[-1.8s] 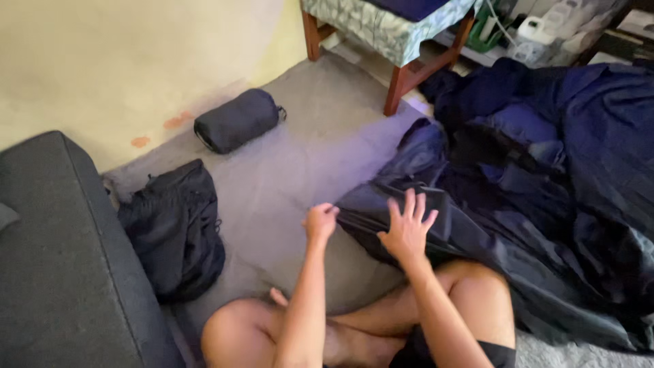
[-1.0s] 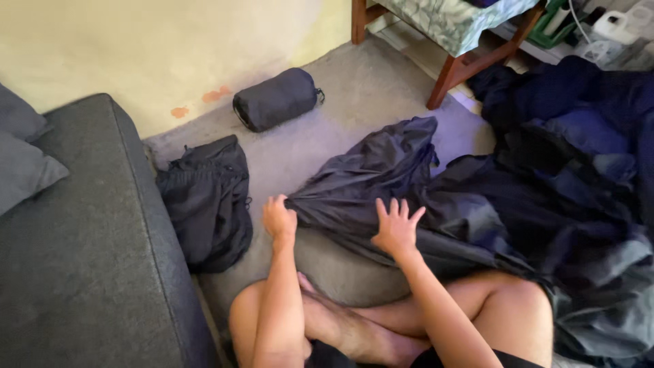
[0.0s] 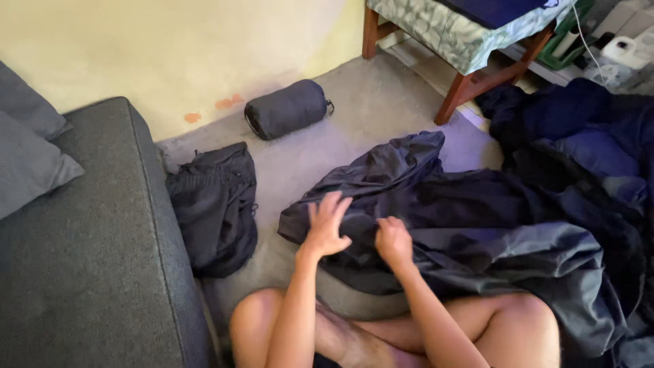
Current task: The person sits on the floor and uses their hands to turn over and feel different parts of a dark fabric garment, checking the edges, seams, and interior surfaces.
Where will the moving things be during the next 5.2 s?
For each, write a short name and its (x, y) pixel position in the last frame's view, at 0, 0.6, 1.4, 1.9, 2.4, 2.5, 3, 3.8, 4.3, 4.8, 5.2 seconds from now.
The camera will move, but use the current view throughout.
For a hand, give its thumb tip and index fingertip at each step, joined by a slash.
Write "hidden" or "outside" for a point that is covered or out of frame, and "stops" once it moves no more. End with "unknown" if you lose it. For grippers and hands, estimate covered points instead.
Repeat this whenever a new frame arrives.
dark grey fabric garment: (429, 215) (426, 222) (407, 221) (389, 221) (381, 216) (380, 216) (372, 214) stops
left hand: (341, 235)/(344, 203) (338, 216)/(335, 216) (361, 223)/(354, 185) (309, 214)/(309, 205) (372, 231)/(363, 215) (365, 243)/(357, 236) (288, 196)/(289, 195) (329, 196)/(328, 195) (356, 212)/(353, 193) (326, 199)/(328, 194) (329, 199)/(336, 194)
right hand: (378, 230)/(381, 215) (375, 260)/(386, 227) (387, 228)/(381, 217) (396, 245)/(409, 219) (349, 261)/(344, 243) (344, 274)/(337, 260) (392, 231)/(407, 213) (389, 242)/(394, 234) (356, 260)/(361, 247) (369, 241)/(377, 243) (371, 218)/(372, 206)

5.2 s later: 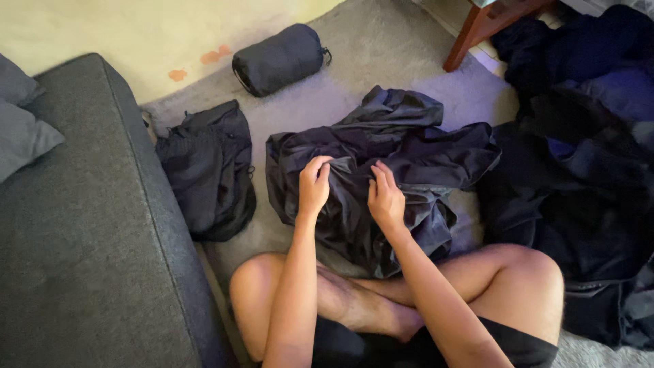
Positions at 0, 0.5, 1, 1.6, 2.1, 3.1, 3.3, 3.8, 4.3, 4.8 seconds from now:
left hand: (327, 162)/(334, 157) (360, 174)/(353, 164) (360, 207)/(350, 198) (368, 206)/(368, 197) (375, 203)/(373, 201) (383, 214)/(371, 208) (382, 206)/(378, 202) (383, 207)/(378, 201) (382, 207)/(378, 200) (387, 211)/(380, 203)
right hand: (372, 181)/(373, 167) (377, 184)/(383, 184) (387, 180)/(389, 174) (375, 201)/(375, 195) (381, 195)/(381, 195) (385, 192)/(386, 194) (382, 197)/(384, 198) (384, 195)/(386, 196) stops

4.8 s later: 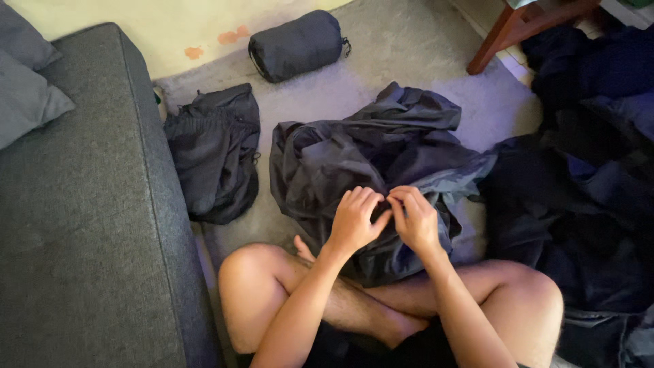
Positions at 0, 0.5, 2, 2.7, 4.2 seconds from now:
left hand: (388, 212)/(382, 202) (375, 225)/(366, 224) (296, 166)/(269, 146) (372, 199)/(369, 185) (381, 202)/(380, 193)
right hand: (390, 194)/(392, 196) (403, 186)/(406, 190) (386, 199)/(388, 202) (386, 198)/(383, 193) (384, 198)/(386, 191)

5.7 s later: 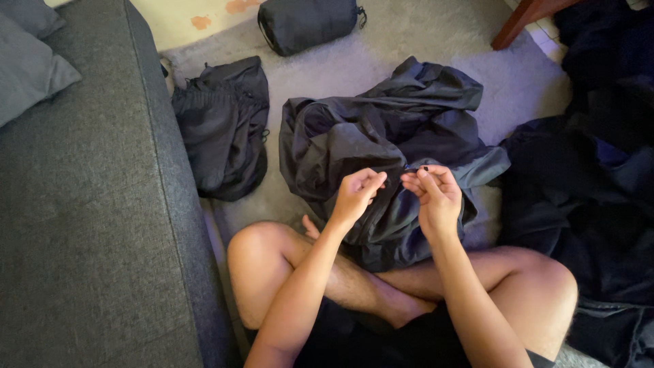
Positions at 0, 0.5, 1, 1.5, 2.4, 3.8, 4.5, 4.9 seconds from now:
left hand: (382, 175)/(382, 179) (381, 176)/(385, 182) (382, 176)/(381, 183) (355, 158)/(365, 172) (346, 164)/(338, 148) (381, 196)/(374, 193) (392, 192)/(388, 180) (363, 190)/(361, 179)
right hand: (422, 172)/(424, 169) (398, 181)/(407, 171) (392, 186)/(401, 182) (407, 180)/(414, 164) (404, 177)/(404, 174) (409, 171)/(411, 174) (404, 176)/(405, 180) (421, 169)/(423, 172)

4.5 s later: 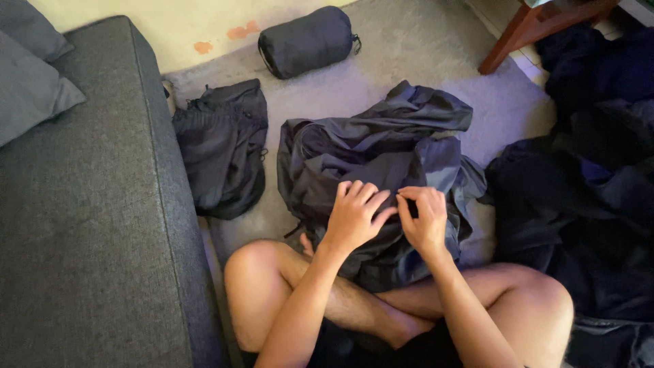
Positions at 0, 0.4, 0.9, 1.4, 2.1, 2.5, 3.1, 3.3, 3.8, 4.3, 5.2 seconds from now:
dark grey fabric garment: (378, 184) (377, 184) (376, 185) (377, 183) (378, 184) (374, 185) (368, 185) (369, 185) (368, 186) (365, 189) (368, 200)
left hand: (388, 209)/(385, 197) (360, 207)/(358, 196) (373, 201)/(368, 203) (386, 200)/(386, 196) (352, 198)/(348, 199) (370, 201)/(370, 194) (385, 215)/(373, 212) (388, 212)/(375, 220) (393, 212)/(377, 214) (408, 233)/(388, 236) (398, 221)/(387, 225)
right hand: (400, 193)/(401, 197) (416, 186)/(418, 189) (417, 187)/(421, 190) (402, 194)/(405, 195) (404, 183)/(405, 186) (388, 187)/(390, 190) (383, 196)/(386, 197) (384, 195)/(387, 195) (392, 196)/(391, 195) (404, 184)/(406, 186) (400, 184)/(404, 185)

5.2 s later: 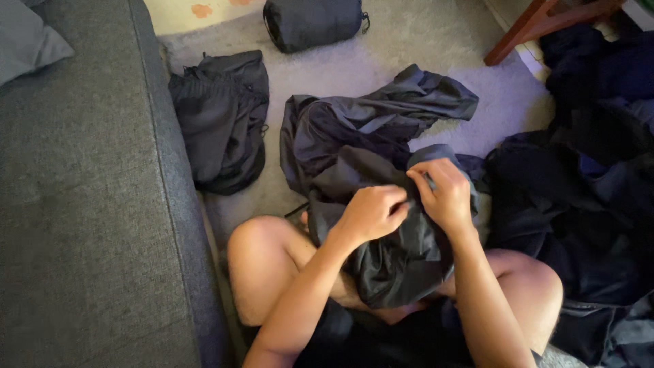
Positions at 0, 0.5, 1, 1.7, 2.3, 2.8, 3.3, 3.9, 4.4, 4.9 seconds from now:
left hand: (407, 204)/(395, 208) (404, 190)/(395, 190) (402, 208)/(389, 203) (394, 182)/(392, 187) (391, 183)/(389, 183) (396, 201)/(393, 188) (398, 225)/(394, 215) (397, 192)/(391, 192) (399, 191)/(391, 187) (405, 203)/(398, 198)
right hand: (411, 168)/(415, 169) (406, 172)/(407, 173) (407, 176)/(409, 175) (400, 190)/(405, 177) (401, 186)/(397, 175) (399, 191)/(396, 182) (410, 177)/(413, 177) (402, 182)/(405, 180) (401, 178)/(402, 178) (412, 175)/(413, 175)

